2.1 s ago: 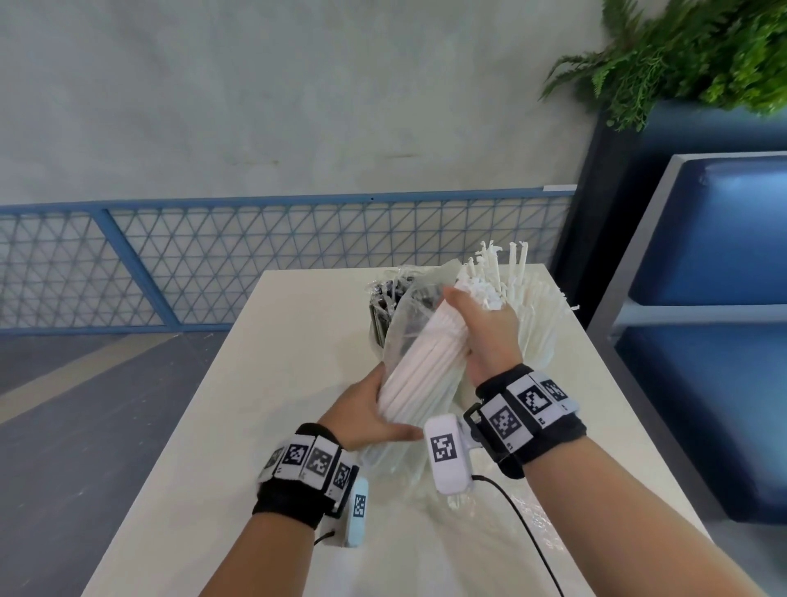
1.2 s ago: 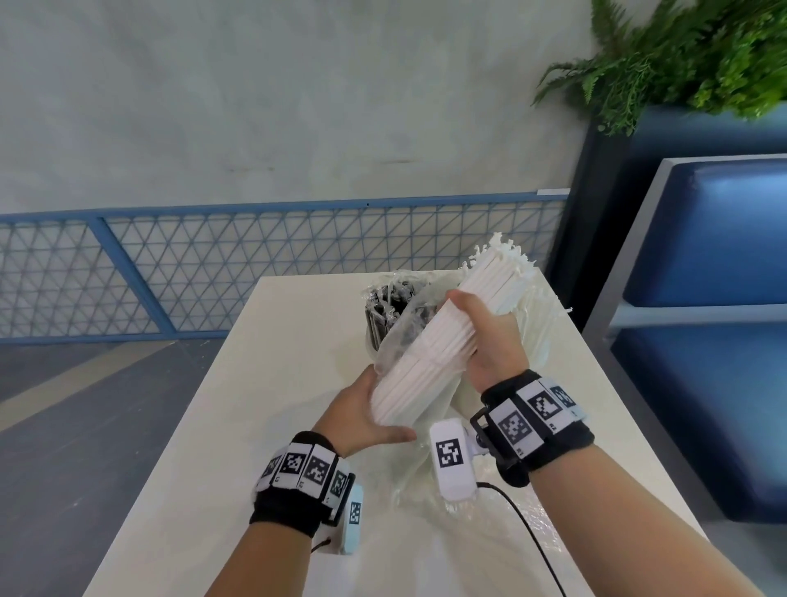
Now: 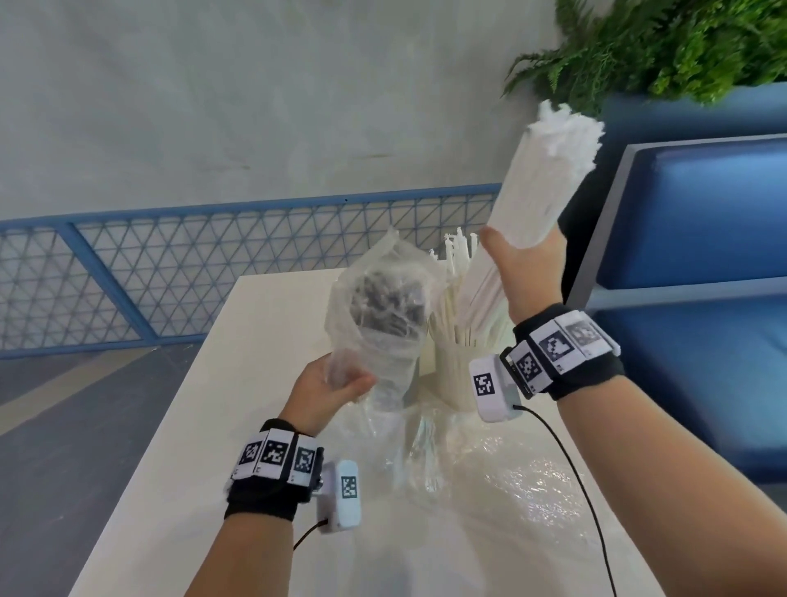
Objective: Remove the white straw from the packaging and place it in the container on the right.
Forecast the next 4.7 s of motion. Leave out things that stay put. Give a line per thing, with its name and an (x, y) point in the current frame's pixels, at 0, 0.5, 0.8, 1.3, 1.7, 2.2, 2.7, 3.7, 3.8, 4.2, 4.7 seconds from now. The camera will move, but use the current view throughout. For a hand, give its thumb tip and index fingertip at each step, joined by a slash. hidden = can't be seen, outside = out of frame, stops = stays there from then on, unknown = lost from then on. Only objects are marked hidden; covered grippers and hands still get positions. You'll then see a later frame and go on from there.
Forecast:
bundle of white wrapped straws: (526, 215) (470, 292) stops
clear plastic straw bag: (381, 318) (365, 301) (343, 316) (366, 371) (428, 418) (508, 450) (548, 482) (477, 476) (478, 470) stops
flat clear plastic bag: (492, 474) (492, 474) (492, 474) (499, 456) (511, 471) hidden hidden hidden hidden hidden hidden
left hand: (372, 381)/(364, 378) (398, 354)/(393, 365) (359, 362)/(385, 379) (375, 395)/(402, 386) (427, 391)/(344, 363) (409, 364)/(402, 392) (478, 423)/(463, 381) (489, 505)/(464, 442) (496, 506)/(471, 441) (481, 522)/(460, 453) (482, 402)/(458, 357)
right hand: (482, 224)/(510, 210) (445, 307)/(466, 288) (446, 317)/(478, 286) (511, 446)/(493, 423) (534, 476)/(529, 462) (593, 444)/(585, 455) (634, 503)/(629, 486) (502, 509)/(507, 459) (492, 498)/(500, 447) (503, 516)/(521, 438) (508, 424)/(542, 372)

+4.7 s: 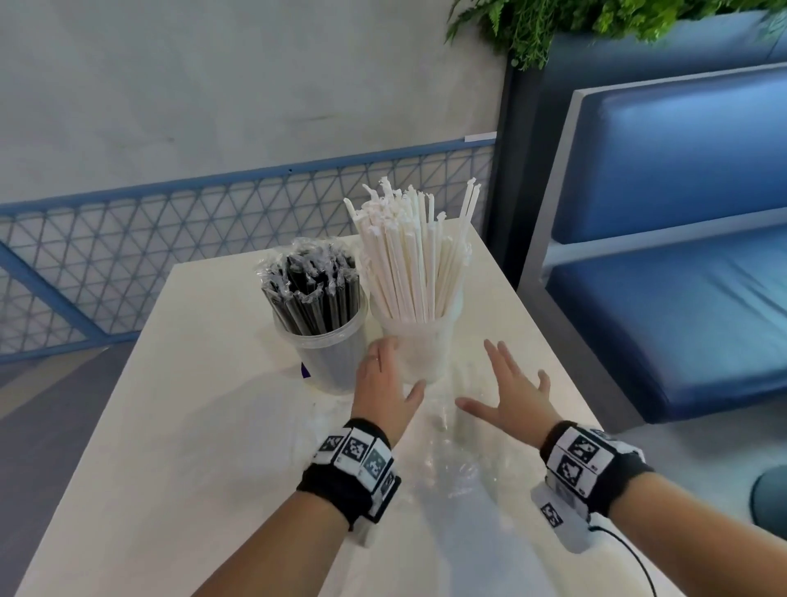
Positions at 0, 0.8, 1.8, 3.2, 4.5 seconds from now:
bundle of white wrapped straws: (408, 265) (414, 251) (412, 280) (419, 269) (416, 287)
clear plastic straw bag: (437, 455) (437, 455) (437, 455) (437, 455) (399, 462)
left hand: (425, 379)/(399, 335) (433, 306)/(394, 259) (436, 273)/(413, 220) (431, 246)/(389, 198) (371, 420)/(382, 407)
right hand: (452, 399)/(487, 340) (404, 295)/(430, 243) (418, 245)/(412, 230) (413, 240)/(432, 193) (406, 421)/(405, 428)

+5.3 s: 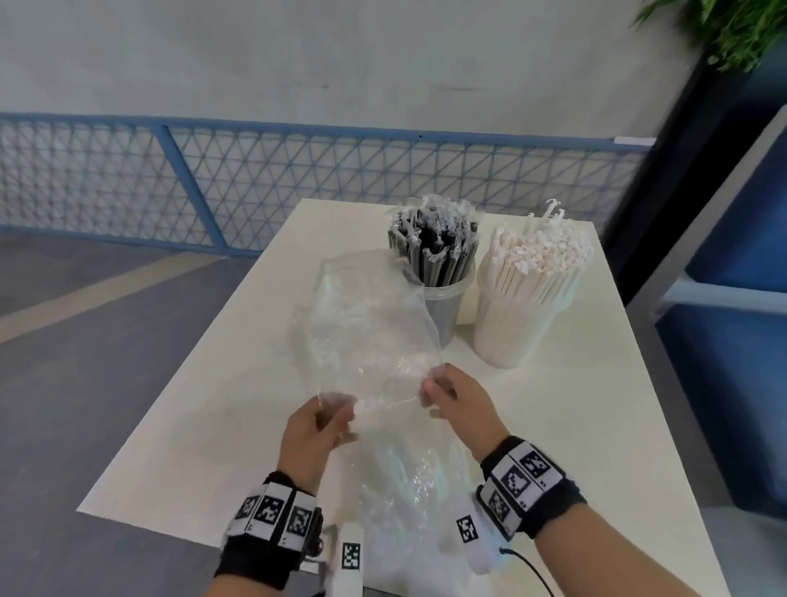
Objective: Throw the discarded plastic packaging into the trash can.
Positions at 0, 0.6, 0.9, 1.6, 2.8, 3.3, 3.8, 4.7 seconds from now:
clear plastic straw bag: (373, 345) (370, 427) (380, 439) hidden hidden hidden hidden hidden
left hand: (349, 410)/(352, 403) (327, 383)/(320, 387) (341, 386)/(356, 378) unknown
right hand: (426, 382)/(425, 390) (444, 374)/(427, 368) (418, 428)/(426, 426) unknown

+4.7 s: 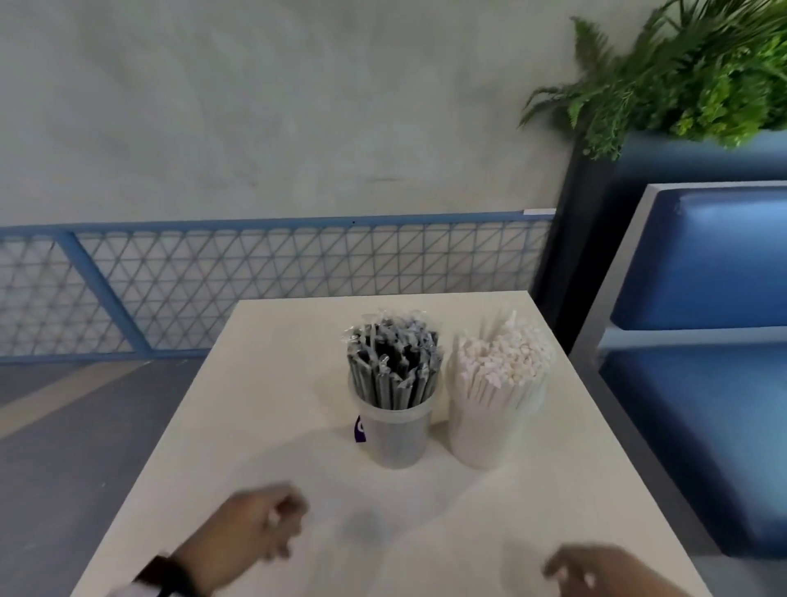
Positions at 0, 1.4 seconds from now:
bundle of white wrapped straws: (498, 375) (433, 297)
clear cup for white straws: (484, 428) (426, 353)
clear cup of black straws: (395, 394) (337, 315)

